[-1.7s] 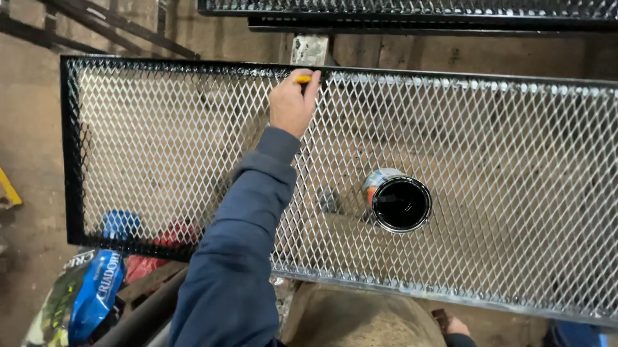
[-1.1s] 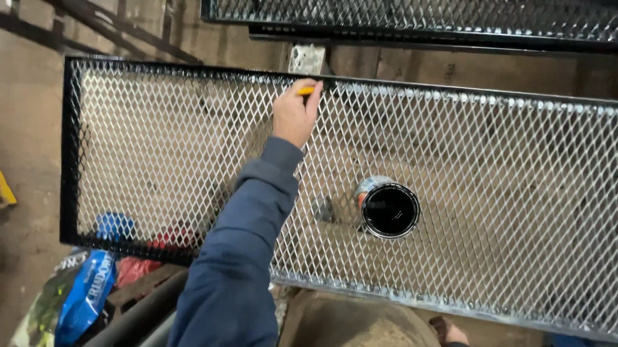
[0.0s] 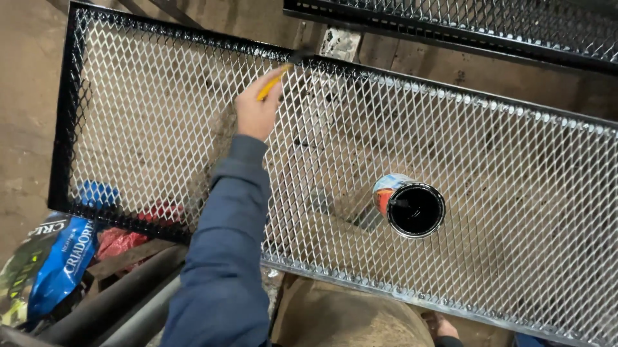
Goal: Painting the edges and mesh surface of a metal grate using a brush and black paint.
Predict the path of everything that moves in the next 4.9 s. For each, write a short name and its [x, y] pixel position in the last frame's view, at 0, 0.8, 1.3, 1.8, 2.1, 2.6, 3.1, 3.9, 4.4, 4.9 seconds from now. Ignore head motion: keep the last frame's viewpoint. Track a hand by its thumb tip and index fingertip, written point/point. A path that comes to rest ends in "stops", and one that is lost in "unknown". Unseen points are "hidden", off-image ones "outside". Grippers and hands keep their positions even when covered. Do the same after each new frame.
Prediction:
yellow-handled paintbrush: [283, 73] [285, 72] [267, 59] [286, 62] [336, 74] [401, 180] [428, 191] [420, 188] [367, 165] [374, 76]
left hand: [286, 88]/[288, 73] [287, 78]/[282, 69] [279, 54]/[280, 59] [290, 56]/[282, 56] [331, 68]/[326, 68] [392, 183]/[392, 168] [433, 199]/[422, 191] [426, 191]/[413, 183] [344, 161]/[348, 158] [376, 74]/[369, 71]
right hand: [428, 320]/[423, 311] [433, 307]/[424, 308] [437, 300]/[422, 307] [425, 310]/[421, 303] [417, 311]/[419, 306] [410, 303]/[410, 301] [413, 304]/[414, 300] [414, 304]/[416, 300] [417, 306]/[419, 300] [417, 322]/[418, 314]

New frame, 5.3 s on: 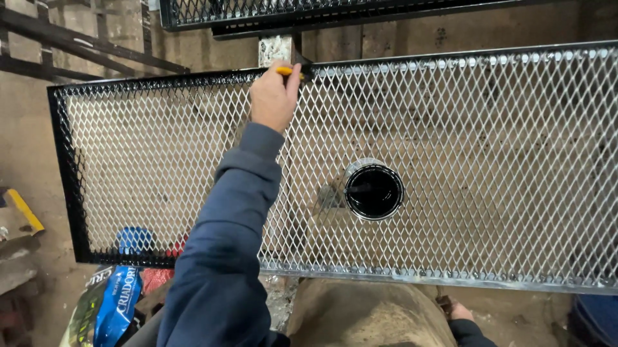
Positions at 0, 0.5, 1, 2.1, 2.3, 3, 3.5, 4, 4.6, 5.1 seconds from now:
yellow-handled paintbrush: [293, 71] [298, 69] [299, 76] [292, 93] [278, 95] [325, 95] [288, 83] [286, 77] [308, 65] [299, 73]
left hand: [295, 66]/[289, 68] [303, 65]/[296, 67] [305, 72]/[298, 72] [294, 95]/[291, 87] [275, 98]/[277, 88] [326, 106]/[317, 88] [287, 88]/[288, 76] [289, 77]/[289, 70] [310, 69]/[302, 72] [303, 74]/[296, 76]
right hand: [437, 306]/[435, 297] [437, 304]/[436, 296] [438, 302]/[433, 297] [436, 300]/[436, 293] [436, 297]/[438, 290] [439, 292]/[442, 286] [440, 291]/[442, 286] [442, 293]/[444, 287] [443, 296]/[443, 291] [442, 291]/[442, 286]

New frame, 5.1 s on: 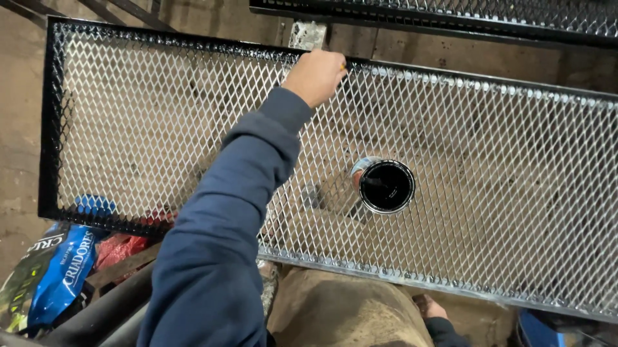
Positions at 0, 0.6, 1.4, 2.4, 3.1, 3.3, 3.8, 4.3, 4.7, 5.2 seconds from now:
yellow-handled paintbrush: [343, 67] [319, 58] [349, 83] [295, 75] [386, 181] [389, 176] [384, 171] [383, 168] [354, 157] [369, 75]
left hand: [347, 69]/[337, 69] [325, 56]/[318, 63] [358, 97]/[351, 80] [299, 82]/[296, 72] [385, 192]/[387, 179] [393, 186]/[391, 172] [389, 179]/[386, 165] [387, 178]/[382, 164] [335, 153]/[341, 151] [365, 73]/[365, 70]
right hand: [413, 302]/[413, 296] [414, 305]/[415, 300] [434, 289]/[420, 293] [430, 305]/[429, 301] [407, 290]/[409, 286] [407, 290]/[408, 286] [408, 290]/[409, 285] [410, 290]/[410, 285] [408, 291]/[409, 287] [409, 302]/[411, 296]

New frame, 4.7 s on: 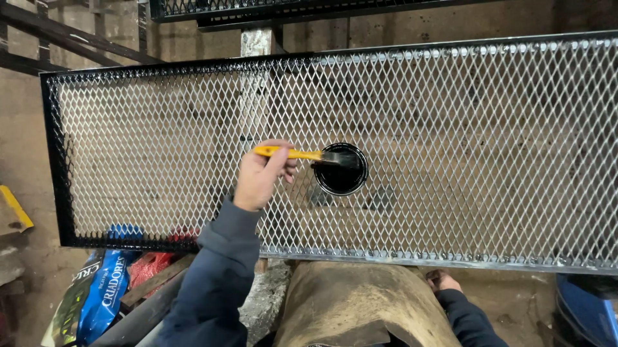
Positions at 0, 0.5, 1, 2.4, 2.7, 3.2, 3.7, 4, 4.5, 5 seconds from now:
yellow-handled paintbrush: [305, 154] [298, 74] [324, 56] [332, 55] [311, 65] [306, 79] [277, 81] [298, 71] [291, 73] [318, 71]
left hand: [285, 154]/[293, 150] [292, 74]/[294, 71] [330, 48]/[324, 48] [342, 50]/[332, 50] [322, 61]/[311, 66] [306, 89]/[302, 75] [281, 85]/[276, 74] [305, 71]/[307, 68] [297, 71]/[293, 69] [326, 74]/[323, 70]
right hand: [427, 278]/[428, 273] [430, 289]/[431, 283] [431, 294]/[425, 292] [426, 297]/[425, 293] [423, 298]/[426, 291] [430, 295]/[426, 289] [430, 293]/[426, 287] [427, 291]/[425, 286] stops

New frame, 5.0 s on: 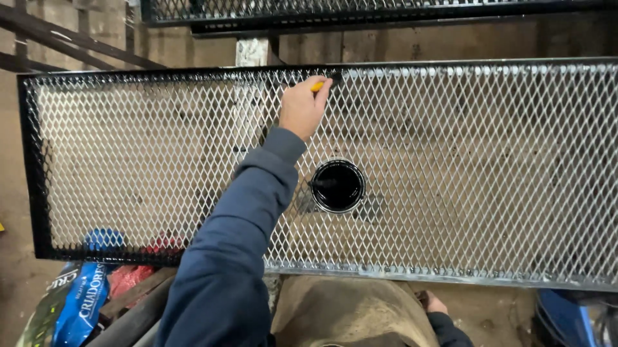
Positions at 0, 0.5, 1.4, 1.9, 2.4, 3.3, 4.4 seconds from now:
yellow-handled paintbrush: [323, 84] [308, 85] [328, 79] [343, 63] [338, 70] [320, 107] [346, 178]
left hand: [331, 86]/[328, 83] [315, 86]/[314, 80] [330, 82]/[326, 76] [344, 68]/[331, 70] [337, 74]/[327, 73] [312, 113]/[311, 98] [350, 184]/[353, 173]
right hand: [416, 299]/[415, 292] [418, 301]/[418, 297] [424, 303]/[423, 297] [427, 306]/[424, 299] [429, 301]/[421, 299] [429, 303]/[425, 297] [412, 292]/[416, 287]

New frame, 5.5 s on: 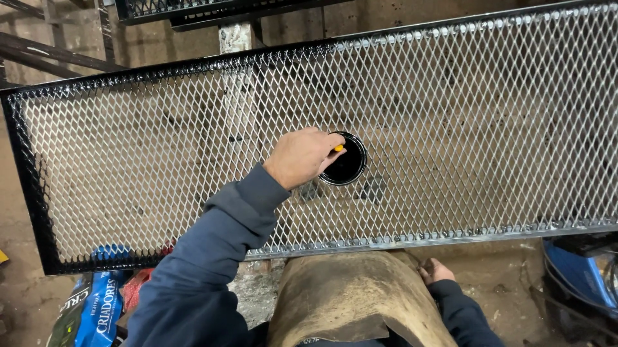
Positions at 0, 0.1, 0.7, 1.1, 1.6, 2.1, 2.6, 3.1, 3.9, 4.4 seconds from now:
yellow-handled paintbrush: [339, 148] [340, 147] [296, 149] [276, 155] [245, 125] [259, 74] [271, 65] [285, 66] [265, 78] [249, 79]
open can of black paint: [342, 159] [342, 159] [342, 159] [331, 164] [416, 161] [461, 160] [465, 168] stops
left hand: [344, 155]/[339, 146] [344, 153]/[340, 144] [290, 145]/[292, 140] [233, 153]/[254, 158] [227, 133]/[237, 128] [259, 71]/[258, 72] [274, 59]/[268, 64] [291, 61]/[285, 63] [263, 82]/[262, 74] [244, 79]/[245, 73]
right hand: [419, 268]/[426, 262] [424, 270]/[430, 265] [338, 200]/[366, 132] [328, 184]/[348, 132] [398, 185]/[441, 135] [439, 185]/[512, 146] unknown

